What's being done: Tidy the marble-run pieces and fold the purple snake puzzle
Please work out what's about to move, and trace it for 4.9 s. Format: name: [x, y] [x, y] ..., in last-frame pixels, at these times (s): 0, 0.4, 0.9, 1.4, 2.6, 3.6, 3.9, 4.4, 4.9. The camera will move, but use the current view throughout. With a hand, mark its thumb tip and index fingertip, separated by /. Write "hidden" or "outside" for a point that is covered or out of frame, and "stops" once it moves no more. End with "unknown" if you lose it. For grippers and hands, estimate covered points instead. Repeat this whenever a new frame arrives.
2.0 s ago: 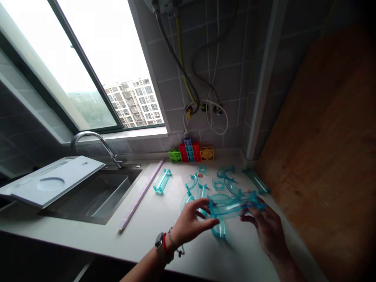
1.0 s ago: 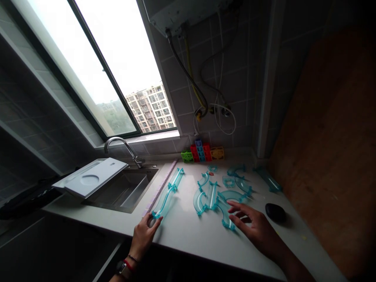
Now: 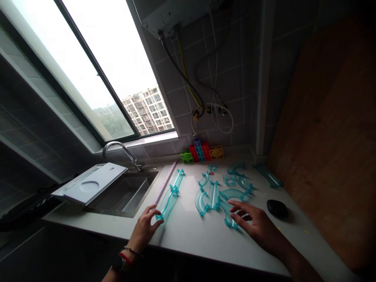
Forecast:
teal straight track piece: [269, 175] [269, 175] [269, 175] [269, 175] [260, 173] [236, 178] [213, 174] [223, 175] [220, 176]
teal straight track piece: [215, 195] [215, 195] [215, 195] [215, 195] [215, 195] [215, 195] [216, 194] [213, 193] [212, 186]
left hand: [164, 218]/[162, 216] [166, 216]/[163, 217] [166, 217]/[162, 208] [214, 207]/[219, 206] [211, 190]/[212, 188] [219, 203]/[217, 192] [221, 210]/[219, 196] [218, 206]/[217, 195] [212, 197]/[213, 192]
right hand: [232, 213]/[227, 202] [232, 214]/[227, 202] [232, 212]/[227, 202] [234, 208]/[228, 206] [261, 173]/[264, 170] [235, 181]/[237, 180] [217, 174]/[213, 174] [226, 174]/[222, 174] [222, 177]/[221, 176]

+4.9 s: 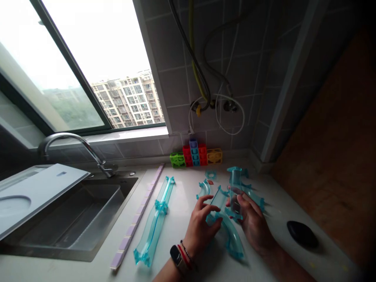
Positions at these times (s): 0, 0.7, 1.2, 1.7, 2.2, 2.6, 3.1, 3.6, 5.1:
teal straight track piece: [235, 193] [236, 192] [230, 201] [211, 221] [213, 223] [222, 203] [229, 194] [230, 194] [218, 206]
teal straight track piece: [216, 204] [215, 190] [209, 188] [206, 188] [199, 188] [197, 185] [214, 188] [219, 190] [216, 203]
left hand: [220, 221]/[221, 215] [211, 207]/[205, 214] [203, 198]/[198, 195] [201, 197]/[197, 194] [196, 195]/[192, 192] [195, 196]/[191, 187] [209, 203]/[202, 189] [222, 211]/[215, 197] [195, 204]/[193, 194]
right hand: [238, 196]/[232, 192] [239, 198]/[234, 192] [231, 206]/[227, 201] [214, 241]/[212, 220] [213, 240]/[210, 218] [225, 212]/[222, 203] [230, 200]/[226, 197] [227, 204]/[228, 195] [232, 219]/[228, 207]

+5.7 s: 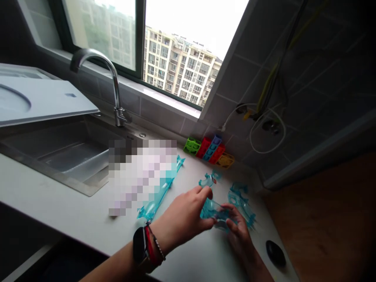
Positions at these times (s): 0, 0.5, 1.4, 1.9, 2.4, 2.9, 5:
teal straight track piece: [216, 213] [213, 201] [176, 167] [176, 168] [176, 167] [180, 165] [180, 165]
teal straight track piece: [213, 211] [210, 199] [175, 167] [175, 168] [175, 167] [179, 164] [179, 164]
left hand: [214, 222]/[214, 202] [219, 254]/[206, 195] outside/[200, 252] outside/[197, 251] outside/[196, 251] [201, 259]/[197, 229] unknown
right hand: [228, 221]/[225, 207] [219, 207]/[206, 196] [181, 164]/[170, 162] [183, 162]/[170, 161] [185, 162]/[169, 157] [211, 164]/[210, 160] outside

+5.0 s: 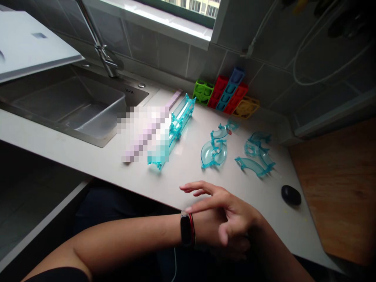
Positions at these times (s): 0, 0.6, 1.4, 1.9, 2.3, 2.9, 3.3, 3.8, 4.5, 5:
teal curved track piece: [206, 154] [206, 154] [207, 160] [205, 160] [201, 164] [202, 157] [208, 161] [209, 159] [215, 158] [215, 160]
teal curved track piece: [220, 156] [220, 156] [221, 158] [222, 161] [226, 166] [230, 167] [222, 165] [218, 162] [221, 160] [221, 161]
right hand: [224, 255]/[190, 216] [207, 162]/[211, 146] [217, 155]/[214, 148] [220, 154]/[224, 141] [223, 157]/[223, 139] [224, 156]/[225, 143] [222, 155]/[231, 133] [217, 160]/[229, 136] [221, 162]/[232, 142] [222, 162]/[232, 144]

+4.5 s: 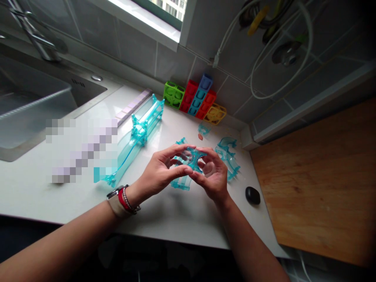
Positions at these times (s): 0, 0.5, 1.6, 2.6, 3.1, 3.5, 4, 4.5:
teal curved track piece: [183, 168] [184, 170] [198, 185] [203, 165] [202, 160] [201, 159] [198, 168] [193, 161]
teal curved track piece: [190, 169] [191, 171] [206, 181] [209, 165] [209, 161] [207, 159] [204, 165] [199, 159]
left hand: [193, 169]/[194, 149] [194, 172]/[195, 150] [197, 165]/[197, 162] [196, 177]/[194, 149] [195, 176]/[192, 163] [195, 179]/[192, 162] [190, 169]/[193, 152] [188, 168]/[188, 153]
right hand: [188, 175]/[199, 151] [189, 174]/[198, 154] [209, 158]/[202, 154] [213, 153]/[199, 156] [198, 153]/[188, 164] [197, 153]/[191, 167] [195, 156]/[188, 166] [193, 158]/[189, 167]

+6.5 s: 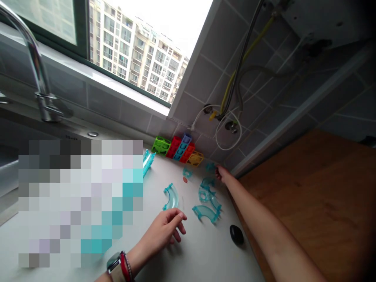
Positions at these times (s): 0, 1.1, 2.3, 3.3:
small teal curved track piece: [207, 182] [207, 182] [211, 178] [220, 172]
small teal curved track piece: [213, 199] [213, 199] [213, 199] [216, 187]

